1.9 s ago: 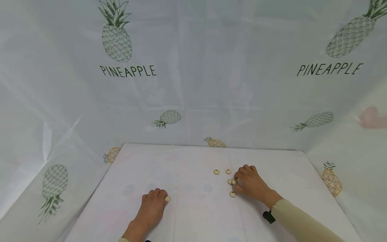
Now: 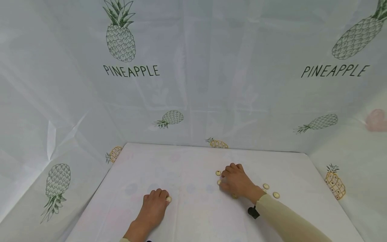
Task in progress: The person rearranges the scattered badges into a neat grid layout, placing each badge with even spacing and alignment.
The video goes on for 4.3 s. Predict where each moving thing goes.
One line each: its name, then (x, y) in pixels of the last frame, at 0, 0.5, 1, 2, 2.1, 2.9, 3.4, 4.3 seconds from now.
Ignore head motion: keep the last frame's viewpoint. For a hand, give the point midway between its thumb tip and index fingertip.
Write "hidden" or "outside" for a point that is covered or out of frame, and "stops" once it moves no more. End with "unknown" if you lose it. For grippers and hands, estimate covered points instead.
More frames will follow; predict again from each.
right hand: (224, 183) (245, 178) (264, 184) (271, 197) (271, 197) (268, 194) stops

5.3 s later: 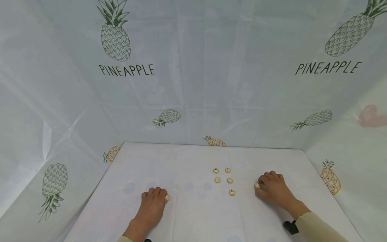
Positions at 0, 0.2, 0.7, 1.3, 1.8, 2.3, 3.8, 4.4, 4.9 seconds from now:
round cream badge: (257, 186) (253, 186) (240, 192) (224, 193) (218, 192) stops
right hand: (261, 189) (257, 190) (243, 196) (228, 196) (221, 194) (221, 194) (251, 182) (270, 182) (269, 185)

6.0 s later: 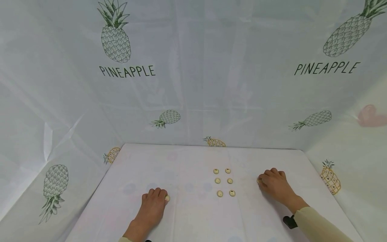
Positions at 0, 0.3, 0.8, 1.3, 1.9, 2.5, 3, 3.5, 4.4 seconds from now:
round cream badge: (259, 180) (259, 181) (259, 181) (257, 180) (253, 178) (244, 175) (237, 172) (228, 170) (207, 170)
right hand: (263, 185) (263, 183) (262, 184) (261, 184) (257, 182) (248, 178) (240, 174) (231, 173) (210, 172)

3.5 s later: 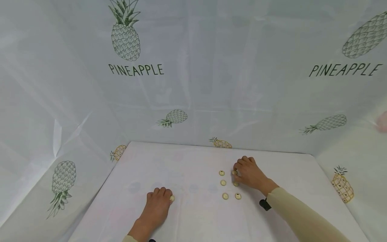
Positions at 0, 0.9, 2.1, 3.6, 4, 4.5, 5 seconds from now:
round cream badge: (235, 172) (213, 171) (207, 171) stops
right hand: (237, 176) (216, 173) (209, 174) (223, 166) (240, 169) (267, 177) (282, 191)

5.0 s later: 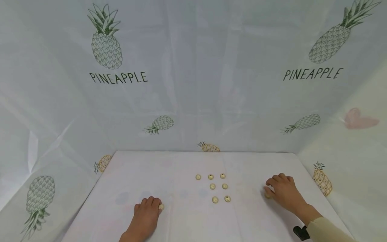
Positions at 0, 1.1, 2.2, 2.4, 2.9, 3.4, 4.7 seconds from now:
round cream badge: (267, 195) (266, 195) (265, 193) (265, 193) (264, 193) (251, 188) (207, 181)
right hand: (270, 191) (269, 199) (268, 198) (268, 198) (268, 198) (256, 193) (210, 184)

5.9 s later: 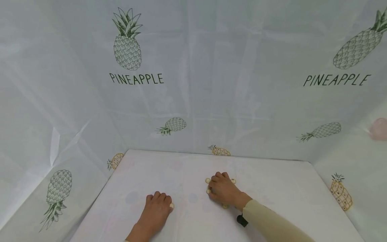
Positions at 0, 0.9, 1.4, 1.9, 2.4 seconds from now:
round cream badge: (172, 206) (208, 207) (210, 204) stops
left hand: (170, 212) (207, 210) (209, 207) stops

